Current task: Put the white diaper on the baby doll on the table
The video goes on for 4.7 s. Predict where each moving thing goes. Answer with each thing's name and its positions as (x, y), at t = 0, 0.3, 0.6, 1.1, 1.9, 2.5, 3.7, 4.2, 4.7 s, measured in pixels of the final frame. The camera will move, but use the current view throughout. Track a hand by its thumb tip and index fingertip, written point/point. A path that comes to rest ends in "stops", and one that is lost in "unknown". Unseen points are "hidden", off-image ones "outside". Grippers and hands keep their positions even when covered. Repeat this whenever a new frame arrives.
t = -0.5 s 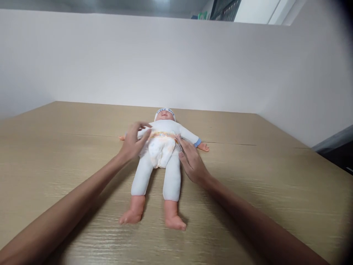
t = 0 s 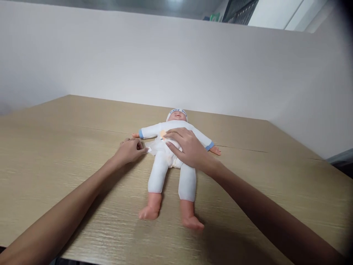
white diaper: (170, 151) (169, 151) (172, 152) (171, 151) (176, 151) (178, 153) (176, 157) stops
left hand: (148, 149)/(140, 150) (148, 135)/(141, 143) (170, 124)/(163, 136) (166, 133)/(162, 135) (171, 173)/(165, 173) (172, 163)/(166, 166) (172, 164)/(163, 157) (171, 165)/(162, 158) unknown
right hand: (169, 141)/(164, 137) (164, 137)/(168, 138) (160, 137)/(169, 139) (170, 134)/(178, 138) (180, 184)/(177, 182) (180, 171)/(178, 170) (180, 167)/(182, 168) stops

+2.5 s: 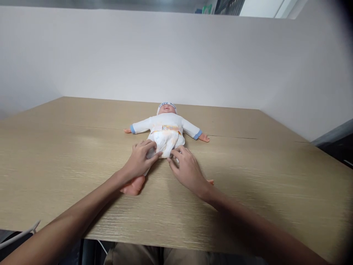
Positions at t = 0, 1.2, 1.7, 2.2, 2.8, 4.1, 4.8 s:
baby doll in white clothes: (167, 131) (167, 131) (167, 131) (167, 131) (167, 131) outside outside
white diaper: (166, 141) (165, 145) (165, 145) (165, 146) (165, 145) hidden outside
left hand: (161, 152)/(156, 155) (162, 152)/(154, 147) (160, 153)/(153, 148) unknown
right hand: (170, 158)/(169, 158) (169, 155)/(172, 156) (169, 156)/(172, 155) (169, 156)/(172, 155) (177, 156)/(176, 153) (235, 231)/(214, 198) outside

